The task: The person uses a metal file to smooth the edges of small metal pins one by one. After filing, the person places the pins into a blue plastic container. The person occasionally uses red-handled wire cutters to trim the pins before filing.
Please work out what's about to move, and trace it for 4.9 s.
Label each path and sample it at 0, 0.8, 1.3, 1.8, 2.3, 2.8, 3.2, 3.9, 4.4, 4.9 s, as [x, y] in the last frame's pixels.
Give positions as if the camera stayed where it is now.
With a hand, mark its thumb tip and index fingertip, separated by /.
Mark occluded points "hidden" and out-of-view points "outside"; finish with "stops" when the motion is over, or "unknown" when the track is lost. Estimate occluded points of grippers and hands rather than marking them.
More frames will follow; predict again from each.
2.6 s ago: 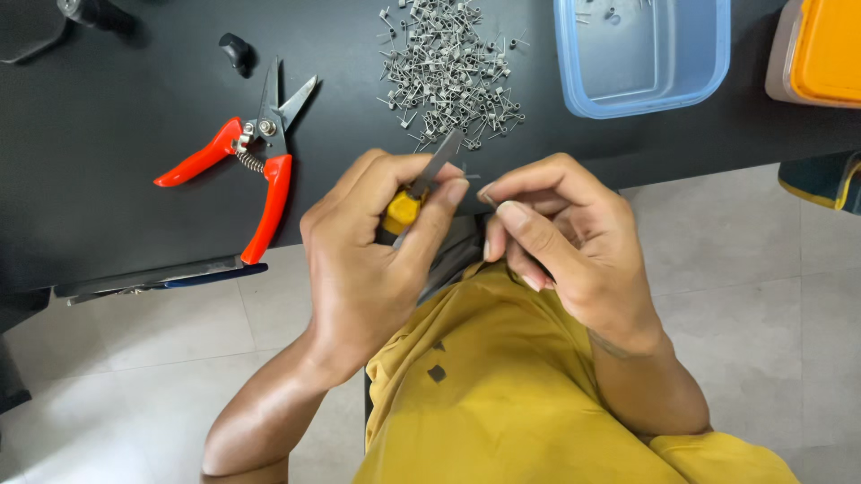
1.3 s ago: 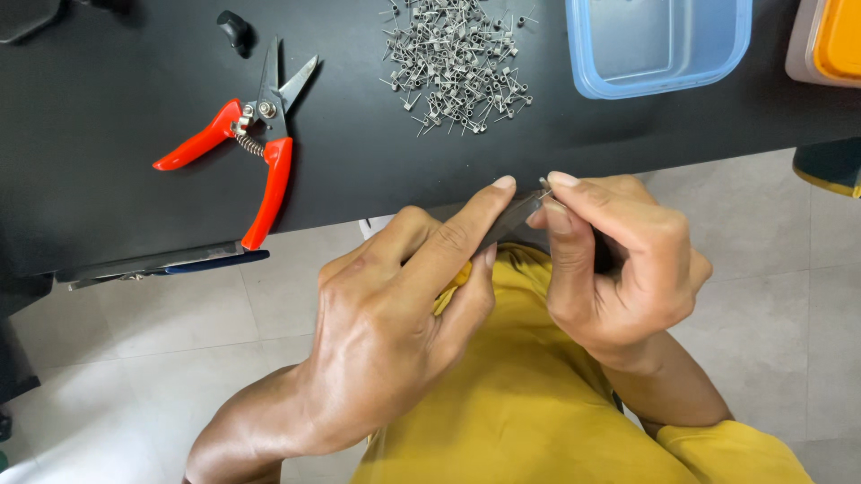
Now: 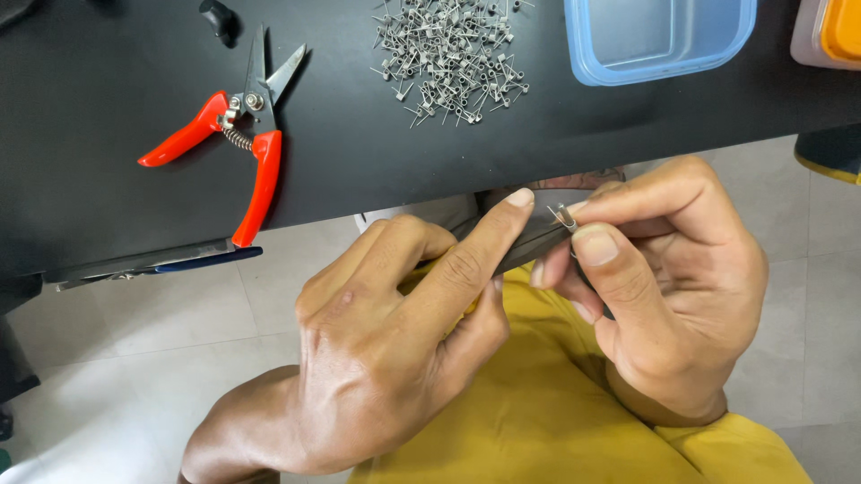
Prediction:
yellow-handled flat pliers: [495, 263] [482, 260] [413, 184] [368, 171] [363, 180] [371, 234] [404, 272] [468, 242] [481, 268] [468, 258]
black-handled metal rod tool: [585, 266] [590, 251] [643, 186] [593, 185] [484, 262] [501, 241] [538, 268] [607, 236] [592, 260] [607, 259]
small coiled metal pin: [565, 218] [576, 206] [643, 131] hidden hidden hidden hidden hidden hidden hidden
small coiled metal pin: hidden hidden hidden hidden hidden [417, 170] [489, 232] [545, 183] [573, 214] [587, 196]
left hand: [467, 244]/[516, 202] [453, 240]/[501, 196] [418, 173]/[432, 128] [364, 184]/[383, 137] [372, 177]/[372, 162] [386, 193]/[416, 189] [443, 235]/[465, 236] [468, 237]/[493, 174] [482, 256]/[513, 206] [472, 250]/[496, 194]
right hand: [586, 225]/[591, 223] [588, 211]/[612, 205] [669, 129]/[663, 145] [588, 144]/[571, 112] [453, 253]/[411, 205] [486, 198]/[437, 177] [518, 238]/[488, 222] [562, 197]/[578, 178] [598, 220]/[601, 208] [626, 216]/[600, 195]

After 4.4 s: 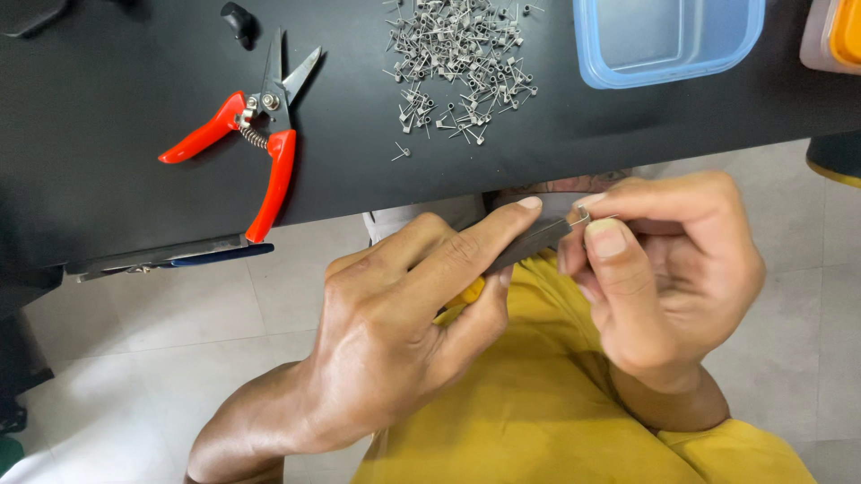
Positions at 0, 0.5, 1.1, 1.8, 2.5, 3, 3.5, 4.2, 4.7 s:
yellow-handled flat pliers: [491, 268] [479, 258] [504, 263] [491, 251] [388, 162] [403, 205] [449, 232] [470, 257] [472, 259]
black-handled metal rod tool: [600, 262] [615, 261] [608, 270] [600, 239] [602, 177] [519, 238] [585, 224] [594, 244] [588, 267]
small coiled metal pin: [581, 216] [596, 199] [585, 216] [583, 196] hidden hidden hidden hidden hidden
small coiled metal pin: hidden hidden hidden hidden hidden [465, 208] [526, 179] [558, 198] [561, 206]
left hand: [492, 257]/[523, 208] [482, 251]/[507, 197] [492, 242]/[535, 203] [475, 232]/[514, 185] [410, 155]/[386, 152] [452, 204]/[447, 209] [456, 229]/[475, 166] [469, 251]/[496, 198] [486, 255]/[498, 197]
right hand: [606, 223]/[609, 211] [633, 219]/[608, 198] [611, 225]/[603, 222] [593, 198]/[617, 193] [598, 139]/[599, 75] [468, 221]/[485, 213] [537, 175]/[539, 164] [576, 208]/[591, 199] [587, 217]/[579, 212]

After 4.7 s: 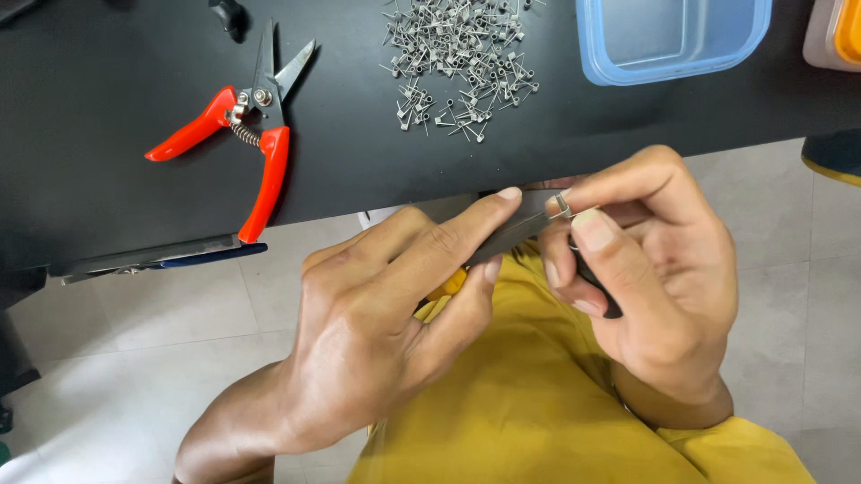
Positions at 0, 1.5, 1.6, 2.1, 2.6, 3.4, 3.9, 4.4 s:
yellow-handled flat pliers: [471, 262] [491, 262] [478, 258] [389, 149] [383, 185] [439, 223] [449, 244] [462, 244]
black-handled metal rod tool: [589, 269] [599, 260] [605, 264] [666, 168] [523, 231] [606, 221] [605, 228] [609, 246]
small coiled metal pin: [562, 207] [587, 211] [594, 221] hidden hidden hidden hidden hidden
small coiled metal pin: hidden hidden hidden hidden [449, 160] [546, 168] [561, 188] [536, 180]
left hand: [485, 257]/[498, 199] [458, 236]/[515, 196] [449, 243]/[509, 200] [401, 143]/[390, 128] [437, 165]/[428, 161] [468, 223]/[470, 152] [461, 237]/[480, 179] [466, 240]/[489, 179]
right hand: [589, 219]/[580, 213] [607, 211]/[615, 213] [619, 212]/[623, 218] [689, 100]/[718, 18] [506, 181]/[456, 151] [553, 173]/[565, 161] [542, 177]/[570, 166] [562, 179]/[554, 179]

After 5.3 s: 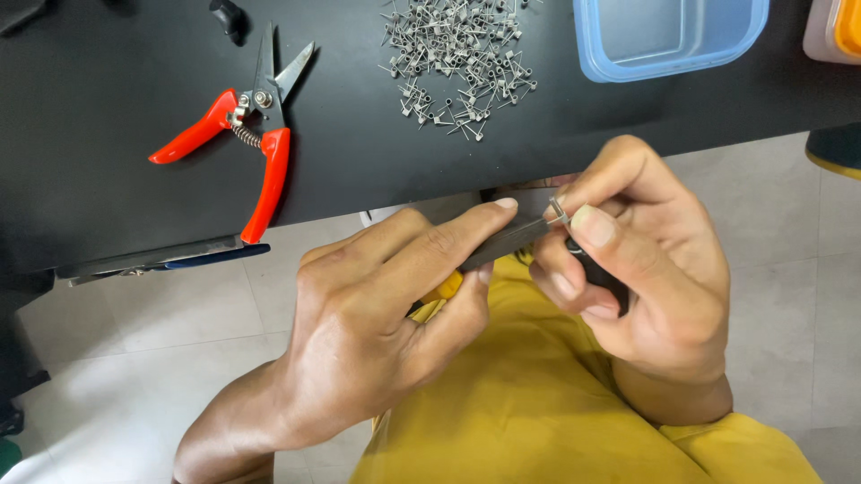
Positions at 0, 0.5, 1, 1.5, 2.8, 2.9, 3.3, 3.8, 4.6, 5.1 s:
yellow-handled flat pliers: [465, 268] [486, 249] [487, 269] [484, 259] [404, 227] [420, 238] [456, 224] [477, 247] [473, 260] [504, 262]
black-handled metal rod tool: [591, 266] [590, 262] [616, 258] [601, 252] [535, 246] [542, 250] [602, 220] [605, 241] [610, 258] [603, 271]
small coiled metal pin: [558, 212] [570, 206] [597, 218] [586, 206] hidden hidden hidden hidden hidden hidden
small coiled metal pin: hidden hidden hidden hidden [486, 204] [498, 198] [540, 175] [564, 187] [595, 200] [588, 217]
left hand: [476, 257]/[501, 207] [475, 235]/[513, 192] [468, 252]/[520, 214] [449, 237]/[504, 190] [446, 179]/[457, 199] [448, 195]/[465, 204] [459, 221]/[481, 159] [466, 238]/[496, 183] [469, 250]/[502, 198] [477, 244]/[532, 199]
right hand: [589, 218]/[579, 216] [604, 218]/[597, 211] [614, 204]/[594, 228] [601, 206]/[617, 208] [514, 208]/[482, 186] [511, 217]/[491, 195] [545, 179]/[574, 167] [575, 196]/[592, 183] [631, 216]/[610, 198] [612, 223]/[611, 222]

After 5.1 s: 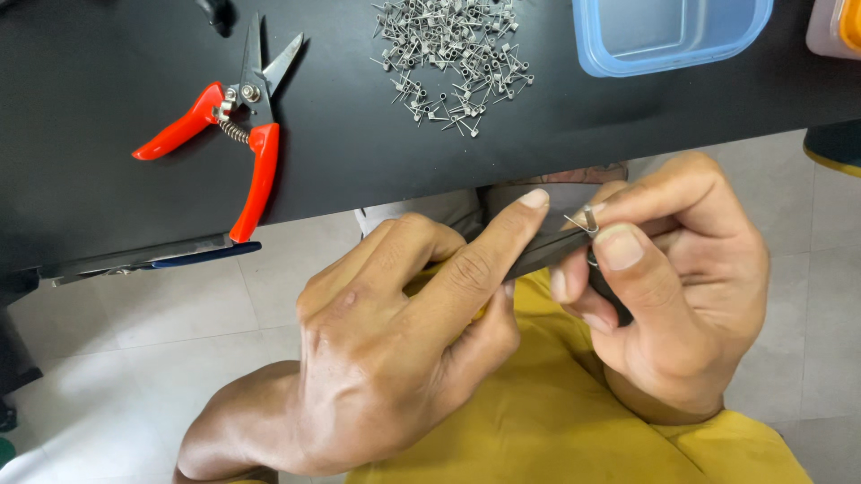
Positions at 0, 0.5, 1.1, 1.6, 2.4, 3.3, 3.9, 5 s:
yellow-handled flat pliers: [500, 268] [489, 265] [484, 261] [408, 121] [421, 209] [458, 261] [466, 256] [484, 253]
black-handled metal rod tool: [603, 277] [608, 268] [602, 260] [607, 177] [572, 210] [580, 260] [592, 253] [599, 246]
small coiled metal pin: hidden hidden hidden hidden [511, 169] [555, 203] [577, 202] [584, 200]
left hand: [473, 249]/[530, 203] [458, 241]/[519, 199] [447, 250]/[509, 206] [419, 109]/[402, 111] [454, 205]/[446, 141] [466, 253]/[495, 201] [449, 236]/[501, 194] [442, 231]/[507, 187]
right hand: [612, 228]/[611, 226] [616, 217]/[600, 219] [611, 209]/[619, 216] [602, 135]/[595, 89] [519, 176]/[526, 156] [584, 208]/[576, 205] [612, 213]/[604, 204] [598, 204]/[615, 198]

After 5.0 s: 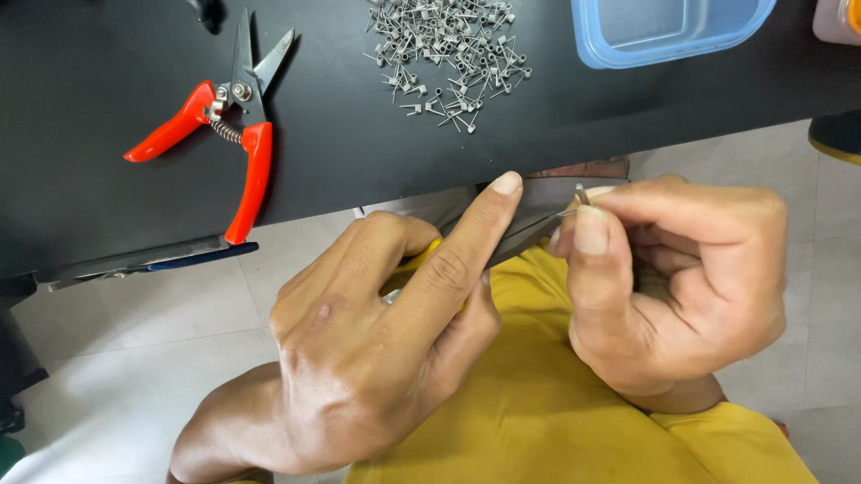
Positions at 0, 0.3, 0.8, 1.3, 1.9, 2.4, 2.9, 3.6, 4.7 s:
yellow-handled flat pliers: [479, 259] [462, 254] [409, 126] [405, 182] [460, 229] [474, 265] [476, 249] [501, 259] [448, 220]
black-handled metal rod tool: [597, 250] [604, 257] [595, 179] [556, 219] [606, 215] [608, 239] [592, 246] [605, 265] [633, 196]
small coiled metal pin: hidden hidden hidden [485, 190] [540, 166] [567, 191] [571, 191] [586, 209] [622, 150]
left hand: [435, 236]/[501, 192] [426, 240]/[492, 193] [396, 131]/[402, 103] [473, 185]/[470, 193] [461, 225]/[486, 161] [475, 253]/[501, 197] [490, 246]/[502, 189] [489, 243]/[531, 198] [451, 203]/[467, 148]
right hand: [595, 207]/[613, 199] [616, 209]/[622, 215] [584, 141]/[574, 84] [497, 202]/[510, 163] [550, 172]/[557, 157] [586, 200]/[601, 182] [586, 221]/[582, 192] [609, 216]/[603, 216] [645, 147]/[643, 169]

